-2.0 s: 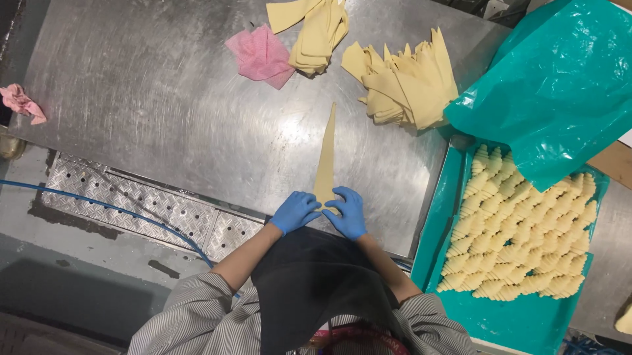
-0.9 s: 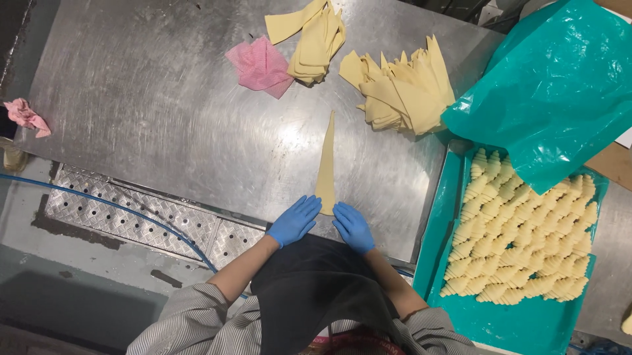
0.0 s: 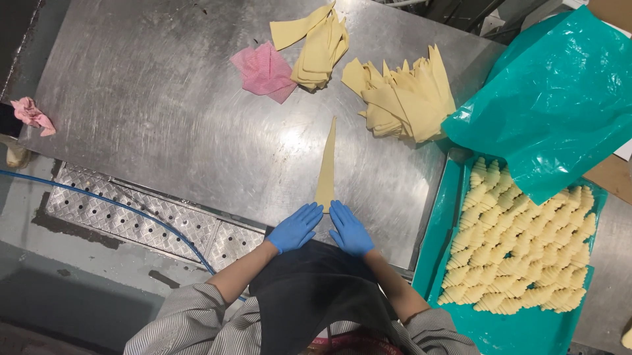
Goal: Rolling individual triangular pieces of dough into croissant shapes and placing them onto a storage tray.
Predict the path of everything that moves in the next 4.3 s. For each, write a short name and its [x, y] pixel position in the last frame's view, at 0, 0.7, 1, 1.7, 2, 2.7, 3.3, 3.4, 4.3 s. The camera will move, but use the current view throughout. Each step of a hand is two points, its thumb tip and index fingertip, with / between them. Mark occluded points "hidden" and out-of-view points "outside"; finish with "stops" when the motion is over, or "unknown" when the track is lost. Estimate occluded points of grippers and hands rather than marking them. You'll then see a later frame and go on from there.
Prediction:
triangular croissant dough piece: [326, 177] [327, 166] [328, 160] [336, 144] [347, 155] [388, 213] [427, 234] [427, 230] [449, 250]
left hand: [314, 233]/[322, 212] [326, 200]/[329, 176] [327, 197]/[329, 177] [336, 163]/[337, 153] [344, 159]/[348, 149] [377, 201]/[387, 189] [410, 225]/[414, 207] [412, 228]/[413, 211] [428, 235]/[432, 217]
right hand: [330, 231]/[331, 208] [333, 194]/[333, 171] [351, 181]/[348, 164] [359, 163]/[356, 155] [356, 165]/[350, 166] [393, 206]/[393, 202] [418, 225]/[418, 218] [422, 227]/[423, 220] [442, 243]/[445, 232]

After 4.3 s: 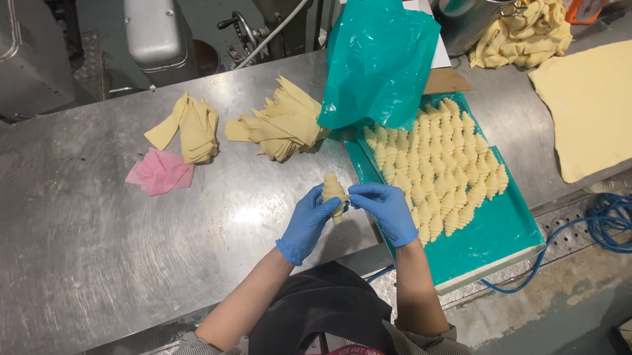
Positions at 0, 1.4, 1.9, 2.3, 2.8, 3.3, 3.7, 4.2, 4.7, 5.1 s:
triangular croissant dough piece: [334, 195] [477, 208] stops
triangular croissant dough piece: hidden hidden hidden [295, 101] [295, 101] [290, 99] [288, 215] [282, 226] [268, 213] [267, 212]
left hand: [337, 200]/[338, 187] [265, 215]/[264, 217] [265, 217]/[263, 220] [268, 216]/[266, 219] [269, 215]/[267, 218] [258, 202]/[274, 208] [290, 212]/[299, 209] [288, 228]/[293, 226] [287, 238]/[293, 243] [289, 236]/[293, 244]
right hand: [355, 199]/[352, 190] [488, 201]/[489, 202] [468, 174]/[473, 170] [320, 137]/[304, 117] [318, 125]/[302, 119] [293, 101]/[291, 97] [299, 202]/[301, 203] [275, 221]/[274, 224] [238, 170]/[238, 178] [228, 156]/[229, 163]

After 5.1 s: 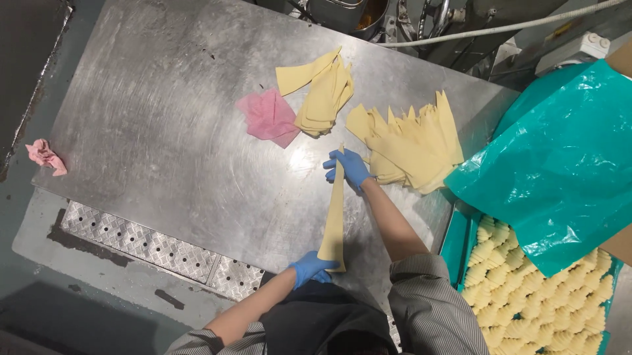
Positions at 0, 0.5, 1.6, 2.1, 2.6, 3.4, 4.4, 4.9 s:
triangular croissant dough piece: [334, 225] [328, 223] [328, 219] [329, 221] [325, 220] [327, 208] [345, 220] [371, 259]
left hand: [338, 262]/[336, 267] [337, 258]/[333, 264] [325, 255]/[323, 252] [315, 273]/[320, 253] [320, 279]/[325, 255] [327, 249]/[326, 223] [342, 224]/[347, 211] [368, 269]/[372, 241]
right hand: [335, 152]/[331, 156] [327, 152]/[329, 141] [327, 256]/[332, 253] [338, 271]/[339, 251] [327, 275]/[328, 251] [332, 239]/[330, 218] [357, 228]/[350, 218] [404, 284]/[404, 283]

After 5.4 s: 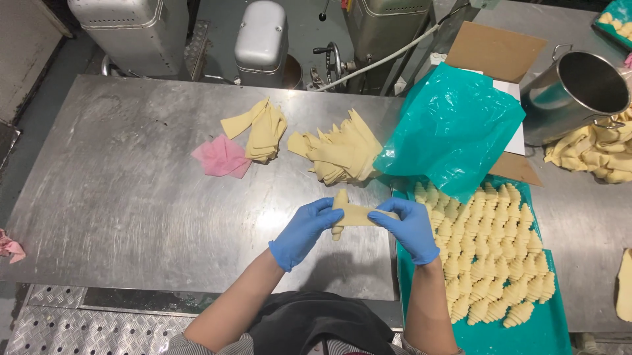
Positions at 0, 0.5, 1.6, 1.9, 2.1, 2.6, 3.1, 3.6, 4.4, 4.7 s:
triangular croissant dough piece: [345, 214] [348, 216] [352, 215] [353, 213] [358, 213] [374, 214] [468, 252] [530, 311] [529, 308] [536, 320]
left hand: [340, 214]/[345, 206] [348, 218]/[351, 207] [351, 217]/[354, 203] [352, 214]/[358, 203] [358, 217]/[361, 203] [362, 211]/[376, 207] [349, 217]/[351, 237] [306, 232]/[309, 246] stops
right hand: [372, 216]/[374, 216] [368, 213]/[370, 211] [376, 226]/[378, 211] [379, 222]/[377, 216] [373, 219]/[373, 214] [385, 225]/[389, 215] [468, 252]/[465, 245] [525, 300]/[524, 307] [516, 304]/[537, 315] [532, 306]/[535, 309]

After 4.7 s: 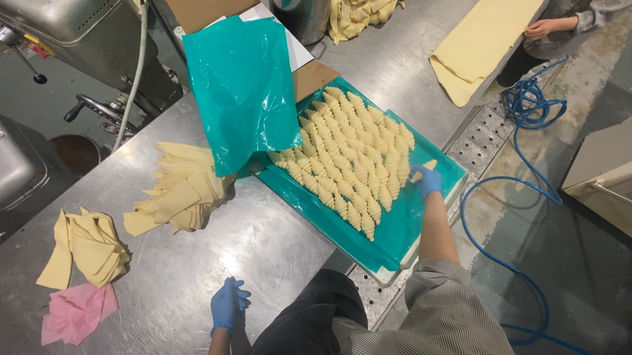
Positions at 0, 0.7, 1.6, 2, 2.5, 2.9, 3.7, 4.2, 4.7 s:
triangular croissant dough piece: [424, 171] [410, 159] [409, 147] [407, 142] stops
triangular croissant dough piece: hidden hidden hidden hidden [178, 192] [166, 224] [224, 304] [243, 289] [231, 284]
left hand: [229, 278]/[242, 283] [229, 283]/[242, 288] [230, 281]/[245, 286] [207, 285]/[213, 295] [208, 288]/[210, 299] [194, 276]/[214, 274] [212, 321]/[207, 314] [232, 314]/[241, 299] [237, 306]/[243, 293]
right hand: [414, 164]/[419, 162] [409, 156]/[408, 152] [413, 161]/[414, 156] [303, 177]/[302, 172] [183, 181]/[187, 164] [184, 246]/[177, 242] [225, 283]/[217, 293] [246, 272]/[232, 281] [230, 294]/[227, 277]

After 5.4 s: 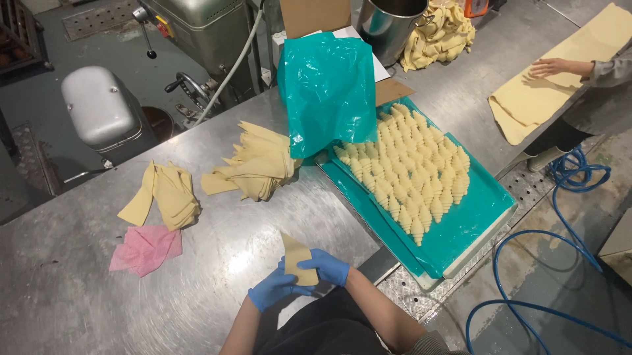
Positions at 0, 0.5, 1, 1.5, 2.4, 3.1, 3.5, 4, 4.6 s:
triangular croissant dough piece: [298, 261] [306, 260] [306, 257] [310, 247] [314, 235] [310, 239] [311, 237] [310, 238] [311, 231]
left hand: [293, 275]/[307, 259] [313, 279]/[313, 283] [313, 293]/[312, 299] [320, 281]/[317, 286] [313, 279]/[305, 261] [309, 282]/[307, 275] [310, 272]/[309, 269] [305, 292]/[309, 275] [309, 284]/[311, 264]
right hand: [300, 265]/[287, 259] [297, 244]/[293, 245] [296, 207]/[294, 213] [301, 180]/[298, 185] [328, 239]/[324, 233] [315, 276]/[315, 272] [315, 272]/[318, 268] [328, 287]/[323, 270] [319, 282]/[314, 263]

